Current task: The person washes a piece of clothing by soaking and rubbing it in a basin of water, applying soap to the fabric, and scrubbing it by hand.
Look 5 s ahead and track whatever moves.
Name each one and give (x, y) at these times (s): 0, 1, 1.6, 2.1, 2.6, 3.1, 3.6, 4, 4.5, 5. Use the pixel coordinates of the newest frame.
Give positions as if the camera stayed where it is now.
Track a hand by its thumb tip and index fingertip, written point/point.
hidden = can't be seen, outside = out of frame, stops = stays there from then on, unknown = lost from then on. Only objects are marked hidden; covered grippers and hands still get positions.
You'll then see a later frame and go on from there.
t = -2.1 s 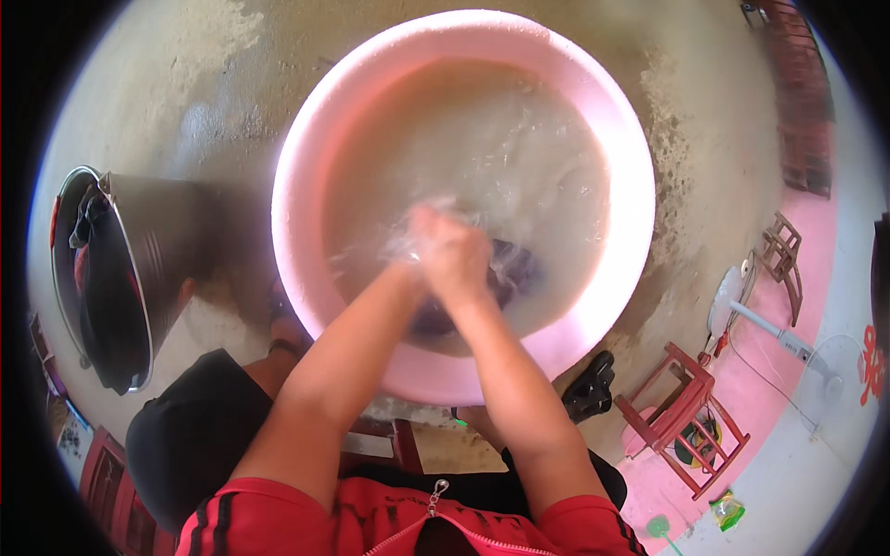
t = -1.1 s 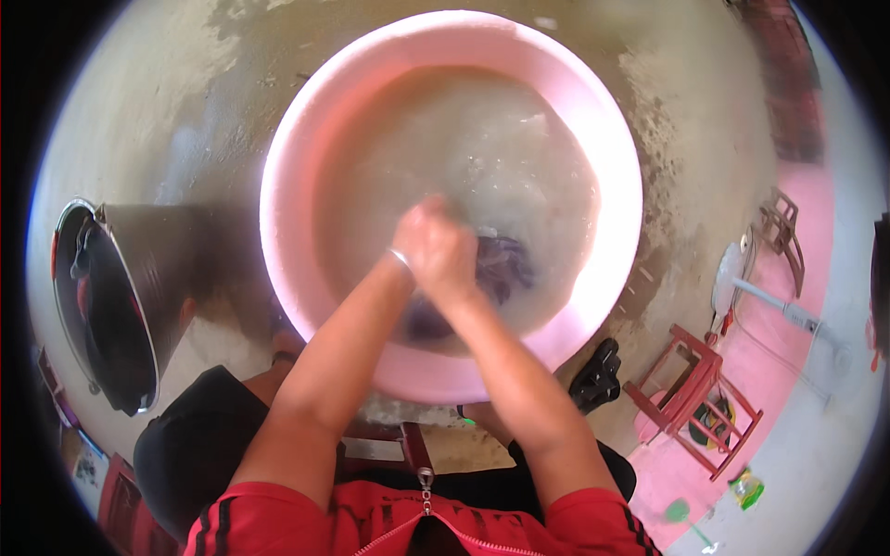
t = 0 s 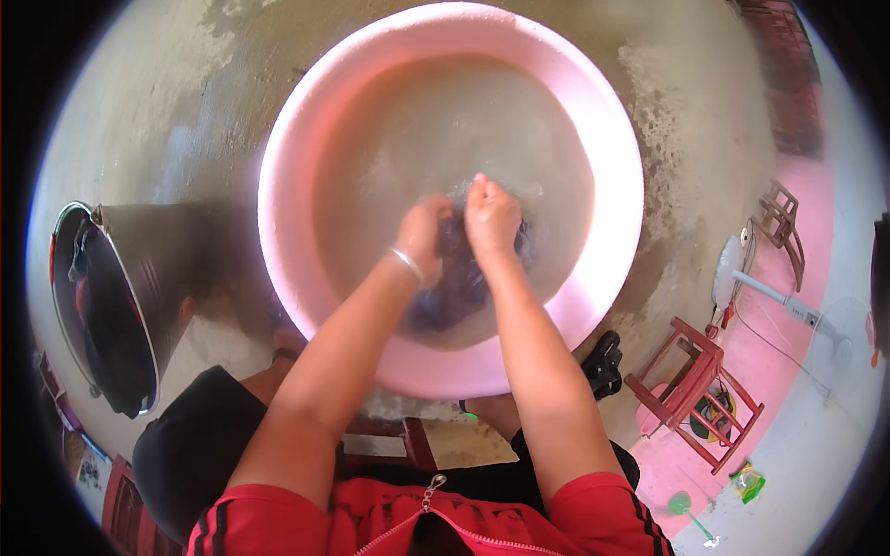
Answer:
dark blue garment: (456, 271) (482, 266) (454, 244) (471, 249) (472, 237) (459, 251) (486, 262) (482, 254) (474, 241) (499, 252)
left hand: (446, 200)/(444, 213) (423, 202)/(437, 210) (417, 173)/(419, 183) (430, 213)/(426, 209) (415, 185)/(421, 185) (447, 182)/(458, 192) (406, 199)/(412, 204) (433, 207)/(441, 209) (433, 196)/(437, 195) (454, 196)/(450, 211)
right hand: (478, 179)/(478, 200) (419, 201)/(429, 220) (468, 184)/(477, 189) (402, 192)/(409, 208) (480, 188)/(484, 184) (487, 166)/(479, 186) (425, 203)/(422, 211) (417, 184)/(423, 201) (490, 198)/(489, 189) (443, 189)/(446, 206)

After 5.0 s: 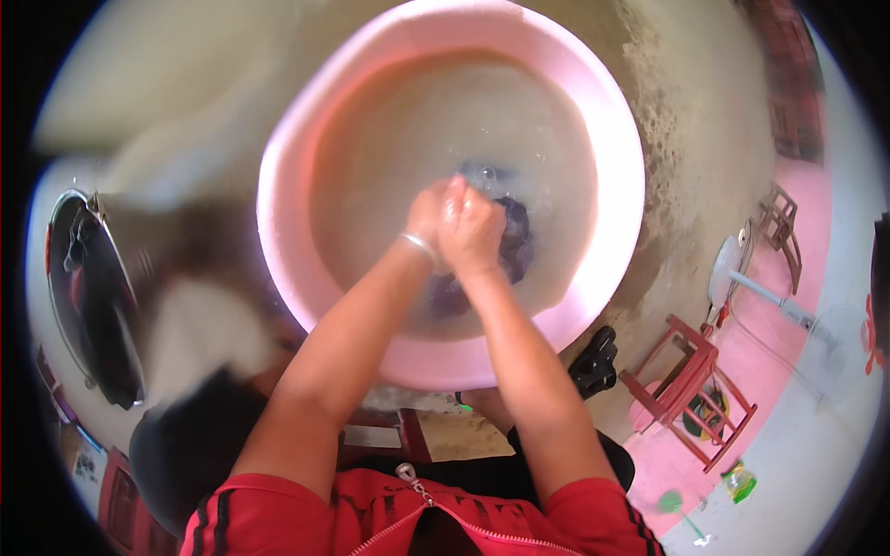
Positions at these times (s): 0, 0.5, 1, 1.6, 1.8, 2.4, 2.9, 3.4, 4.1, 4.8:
dark blue garment: (508, 247) (527, 252) (476, 236) (496, 228) (481, 239) (460, 212) (510, 252) (465, 235) (496, 237) (466, 217)
left hand: (465, 189)/(461, 205) (468, 192)/(479, 198) (428, 148)/(438, 155) (448, 179)/(454, 192) (439, 167)/(426, 188) (410, 180)/(420, 167) (444, 187)/(454, 188) (442, 170)/(451, 181) (458, 173)/(462, 183) (442, 180)/(444, 174)
right hand: (455, 182)/(457, 199) (473, 174)/(470, 199) (473, 204)/(492, 191) (448, 178)/(448, 196) (500, 152)/(494, 170) (500, 200)/(507, 193) (443, 204)/(446, 208) (485, 176)/(491, 192) (440, 180)/(444, 198) (477, 198)/(482, 185)

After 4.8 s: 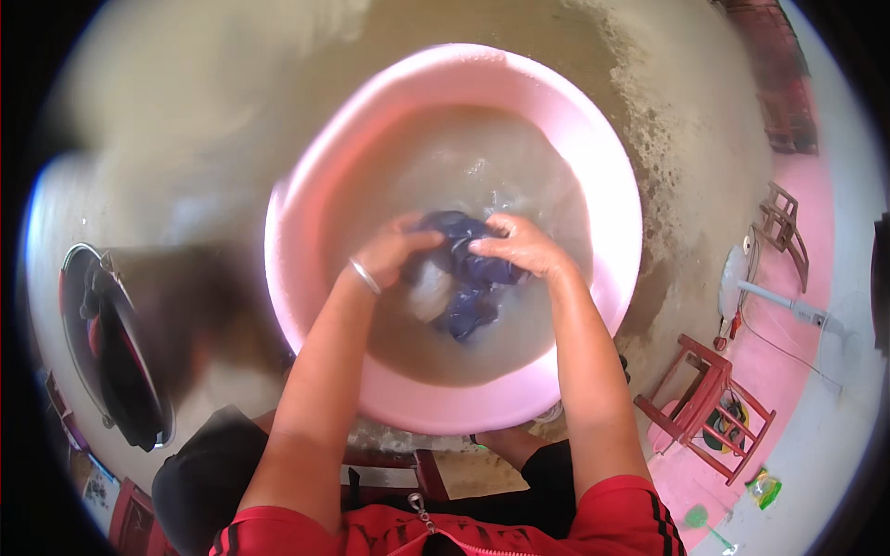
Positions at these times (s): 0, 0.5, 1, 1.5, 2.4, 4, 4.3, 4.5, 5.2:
dark blue garment: (466, 267) (524, 279) (468, 283) (486, 287) (472, 300) (490, 275) (439, 277) (497, 296) (863, 344)
left hand: (439, 234)/(442, 226) (437, 238)/(452, 241) (432, 234)/(429, 248) (419, 232)/(433, 237) (423, 250)/(438, 253) (444, 294)/(424, 255) (331, 240)/(327, 230) (378, 180)/(375, 163) unknown
right hand: (475, 247)/(480, 233) (448, 235)/(452, 251) (495, 233)/(504, 240) (430, 256)/(427, 277) (421, 255)/(426, 266) (460, 330)/(475, 323) (525, 291)/(521, 284) (623, 296)/(618, 287) unknown

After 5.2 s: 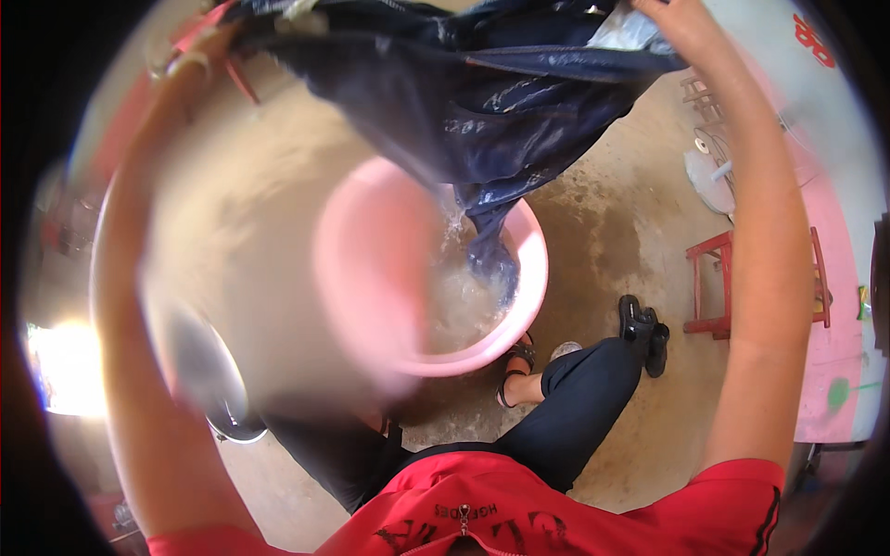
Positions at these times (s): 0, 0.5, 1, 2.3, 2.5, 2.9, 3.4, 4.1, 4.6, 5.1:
dark blue garment: (466, 97) (468, 274) (426, 289) (462, 237) (436, 227) (464, 276) (504, 306) (446, 308) (424, 320) (430, 334)
green scrub brush: (540, 412) (540, 412) (540, 412) (540, 412) (540, 412) (540, 412) (538, 403) (589, 298) (455, 259) (433, 286)
left hand: (245, 32)/(247, 25) (379, 293)/(393, 282) (406, 400)/(417, 388) (311, 326)/(314, 314) (478, 257)/(475, 249) (482, 326)/(483, 320) (518, 364)/(516, 355) (491, 300)/(486, 292) (451, 295)/(447, 289) (456, 311)/(451, 304)
right hand: (637, 4)/outside (488, 311)/(487, 300) (396, 266)/(401, 264) (526, 122)/(517, 131) (490, 146)/(492, 161) (572, 385)/(569, 387) (536, 407)/(551, 407) (581, 294)/(590, 278) (438, 268)/(445, 255) (420, 295)/(426, 284)

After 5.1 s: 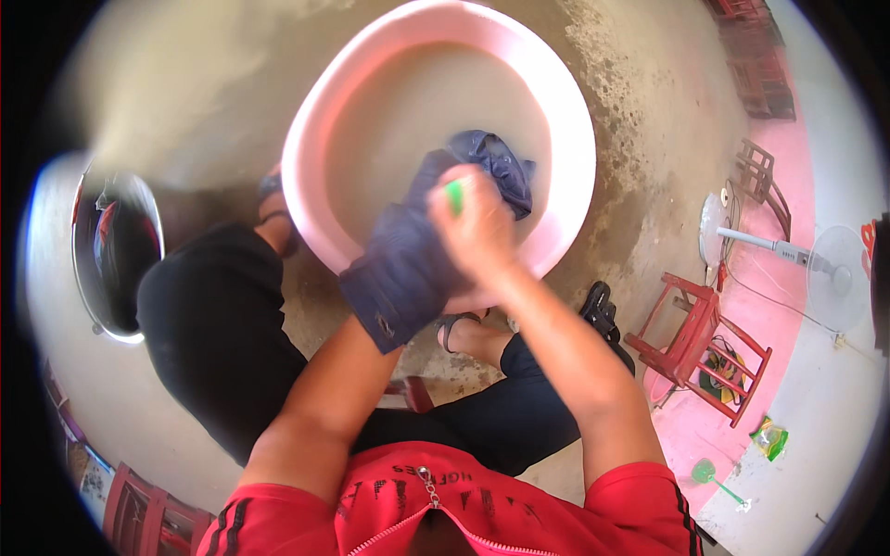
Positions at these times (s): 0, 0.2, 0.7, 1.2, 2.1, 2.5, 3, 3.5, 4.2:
dark blue garment: (414, 257) (400, 277) (433, 256) (429, 241) (435, 218) (460, 252) (426, 241) (425, 245) (422, 260)
green scrub brush: (455, 196) (406, 231) (462, 179) (491, 209) (522, 179) (495, 208) (454, 253) (387, 338) (485, 246)
left hand: (468, 244)/(460, 228) (470, 251)/(462, 234) (470, 255)/(465, 234) (466, 216)/(462, 160) (459, 231)/(461, 192) (488, 261)/(493, 223) (481, 248)/(482, 216) (451, 258)/(450, 231) (472, 269)/(473, 246)
right hand: (433, 204)/(448, 190) (401, 238)/(406, 211) (435, 192)/(445, 176) (468, 199)/(457, 177) (492, 175)/(506, 173) (476, 188)/(486, 186) (434, 258)/(446, 238) (394, 331)/(399, 315) (494, 198)/(502, 198)

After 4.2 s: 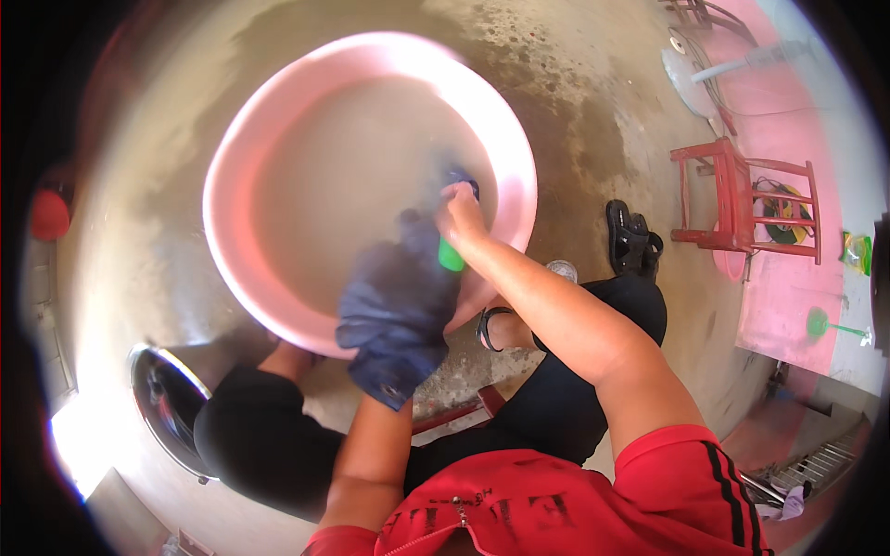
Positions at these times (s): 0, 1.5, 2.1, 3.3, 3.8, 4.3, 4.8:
dark blue garment: (400, 299) (405, 311) (398, 285) (385, 342) (354, 367) (332, 337) (413, 306)
green scrub brush: (451, 252) hidden hidden hidden (364, 295) (529, 145) (550, 293)
left hand: (447, 280)/(438, 259) (428, 294)/(420, 277) (421, 294)/(415, 293) (360, 382)/(350, 379) (335, 382)/(319, 378) (285, 368)/(283, 355) (412, 323)/(396, 297)
right hand: (429, 208)/(439, 201) (406, 221)/(401, 210) (371, 392)/(363, 385) (419, 282)/(419, 272) (357, 296)/(342, 272) (509, 174)/(502, 127) (543, 295)/(544, 278)

